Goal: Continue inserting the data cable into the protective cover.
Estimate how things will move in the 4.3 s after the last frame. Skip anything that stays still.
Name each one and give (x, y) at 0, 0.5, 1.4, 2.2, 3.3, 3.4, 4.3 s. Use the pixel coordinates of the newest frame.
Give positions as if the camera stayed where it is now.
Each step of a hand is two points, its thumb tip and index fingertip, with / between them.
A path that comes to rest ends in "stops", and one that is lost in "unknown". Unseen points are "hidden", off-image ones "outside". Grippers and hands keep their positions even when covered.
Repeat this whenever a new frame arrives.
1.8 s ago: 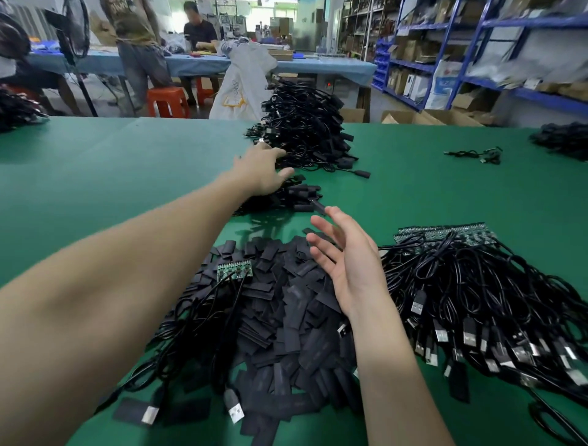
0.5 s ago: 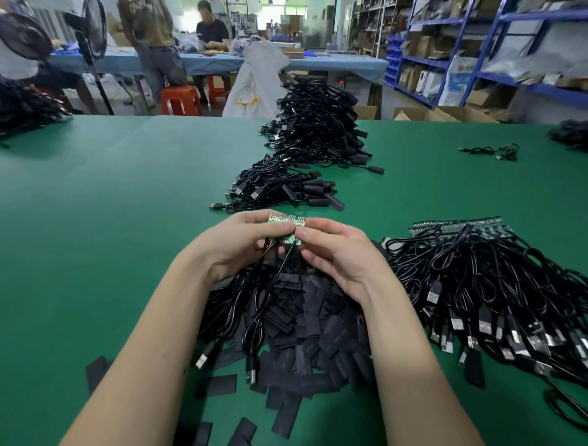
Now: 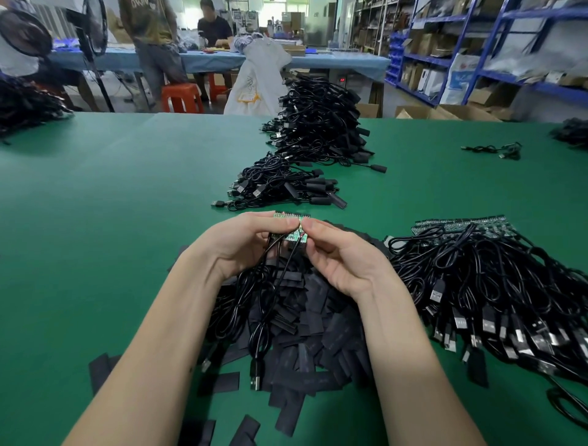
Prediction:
black USB cable with small circuit board: (262, 317) (264, 317) (273, 311) (270, 305) stops
black USB cable with small circuit board: (239, 303) (244, 306) (253, 306) stops
left hand: (298, 226)/(307, 226) (302, 228)/(311, 228) (278, 195)/(269, 195) (289, 227)/(295, 216) (306, 226)/(310, 219) (309, 229)/(314, 223) (314, 228)/(313, 222)
right hand: (303, 226)/(300, 222) (307, 226)/(304, 225) (309, 217)/(311, 217) (303, 272)/(293, 264) (328, 214)/(331, 207) (335, 209)/(337, 204) (329, 210)/(325, 205)

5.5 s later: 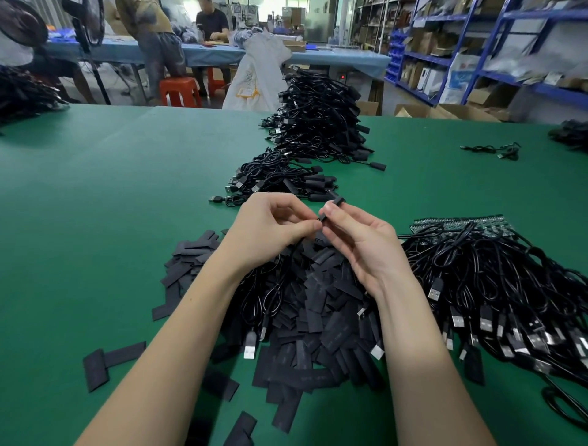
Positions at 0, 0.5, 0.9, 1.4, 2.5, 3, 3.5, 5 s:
black USB cable with small circuit board: (272, 291) (275, 286) (276, 284) (284, 272) hidden hidden hidden hidden
black USB cable with small circuit board: (251, 305) (251, 305) (251, 305) (251, 305) (251, 305) (255, 303) (266, 295) (273, 290)
black USB cable with small circuit board: (230, 292) (230, 292) (230, 292) (230, 292) (230, 292) (234, 288) (240, 284) (246, 283)
black USB cable with small circuit board: (223, 300) (223, 300) (223, 300) (223, 300) (223, 300) (225, 294) (229, 290) (235, 291)
flat black protective sleeve: (330, 209) (329, 205) (332, 205) (343, 208) hidden hidden hidden hidden
left hand: (319, 227)/(314, 224) (319, 225)/(315, 216) (320, 222)/(314, 215) (327, 224)/(324, 237) (302, 183)/(293, 188) (273, 233)/(271, 234) (308, 214)/(304, 215) (313, 221)/(309, 215)
right hand: (328, 209)/(326, 207) (323, 201)/(332, 185) (326, 203)/(334, 187) (349, 196)/(354, 188) (338, 208)/(332, 209) (323, 216)/(317, 216) (310, 222)/(308, 218) (330, 217)/(322, 213)

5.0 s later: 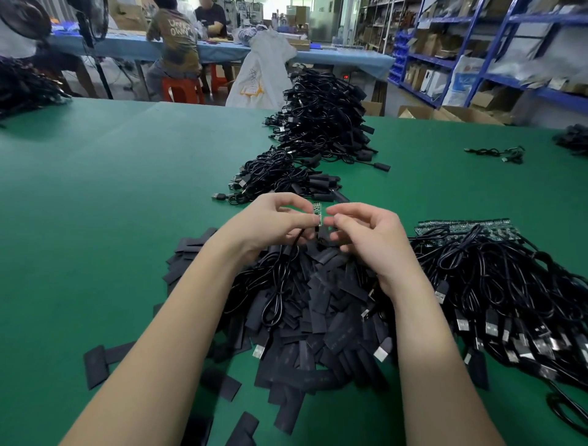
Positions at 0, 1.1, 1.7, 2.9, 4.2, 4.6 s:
flat black protective sleeve: hidden hidden (328, 230) (344, 236) (340, 219) (358, 199)
left hand: (318, 221)/(314, 215) (308, 219)/(304, 212) (311, 217)/(307, 212) (324, 227)/(320, 217) (329, 230)/(327, 215) (334, 234)/(332, 220)
right hand: (335, 217)/(327, 213) (342, 255)/(311, 236) (319, 235)/(331, 232) (332, 240)/(348, 236) (340, 216)/(342, 204) (356, 198)/(359, 192)

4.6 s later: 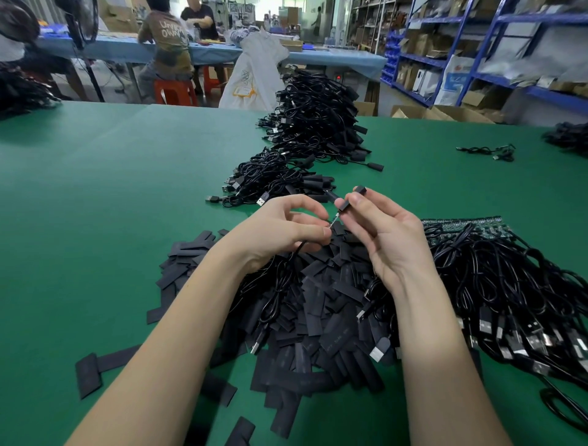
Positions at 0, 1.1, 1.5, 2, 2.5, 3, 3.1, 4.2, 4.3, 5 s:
black USB cable with small circuit board: (273, 296) (279, 288) (277, 288) (279, 286) (280, 285) (279, 285) (280, 286) (281, 176) (278, 174) (281, 178)
flat black protective sleeve: (352, 200) (345, 210) (347, 207) (340, 208) (338, 208) (334, 209) (335, 209) hidden hidden hidden
left hand: (328, 235)/(326, 221) (323, 234)/(320, 221) (322, 229)/(322, 222) (324, 227)/(325, 220) (325, 224)/(323, 220) (323, 224)/(319, 219) (322, 223)/(319, 218) (311, 142)/(315, 153) (306, 138)/(309, 143) (278, 238)/(273, 235)
right hand: (350, 198)/(352, 192) (343, 207)/(348, 200) (346, 205)/(350, 201) (337, 205)/(341, 201) (334, 204)/(341, 188) (330, 207)/(337, 194) (330, 207)/(337, 196) (357, 203)/(353, 202) (353, 204)/(347, 202) (348, 208)/(340, 206)

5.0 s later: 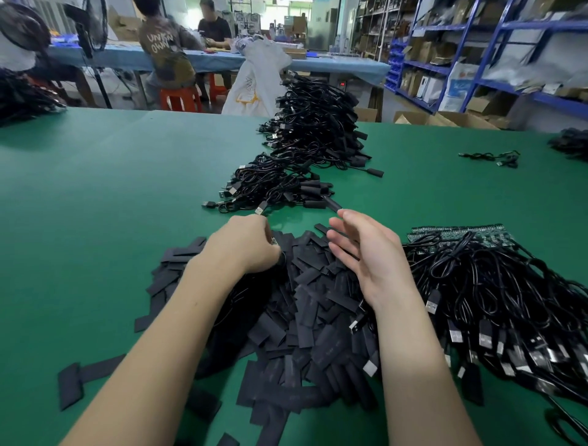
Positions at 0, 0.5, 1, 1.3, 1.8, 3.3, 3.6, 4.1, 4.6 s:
black USB cable with small circuit board: (237, 296) (254, 281) (250, 289) (248, 292) (257, 291) (259, 280) (259, 283) stops
black USB cable with small circuit board: (227, 305) (238, 288) (236, 295) (233, 299) (237, 290) (238, 297) stops
left hand: (272, 244)/(267, 242) (305, 243)/(288, 224) (303, 213)/(305, 225) (307, 219)/(311, 223) (270, 200)/(268, 213) (312, 225)/(309, 230) (305, 216)/(304, 220) stops
right hand: (343, 214)/(335, 212) (308, 222)/(307, 224) (300, 227)/(303, 223) (307, 230)/(303, 224) (309, 223)/(313, 222) (294, 251)/(304, 242) (307, 248)/(315, 230) (316, 272)/(300, 273) (317, 262)/(323, 260)

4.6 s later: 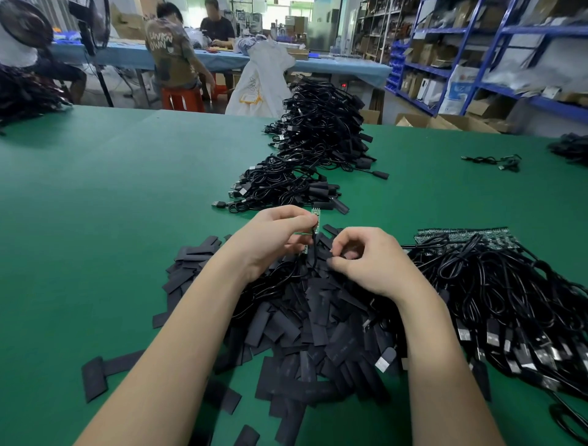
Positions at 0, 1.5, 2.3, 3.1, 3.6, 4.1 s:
flat black protective sleeve: (330, 258) (327, 237) (364, 214) (351, 229) (349, 221) (346, 221)
left hand: (317, 220)/(316, 223) (322, 219)/(322, 221) (334, 231)/(336, 232) (332, 242)/(330, 240) (324, 238)/(314, 229) (325, 237)/(324, 231)
right hand: (327, 263)/(334, 260) (317, 251)/(330, 246) (360, 219)/(355, 204) (353, 233)/(341, 218) (344, 223)/(340, 215) (343, 218)/(338, 214)

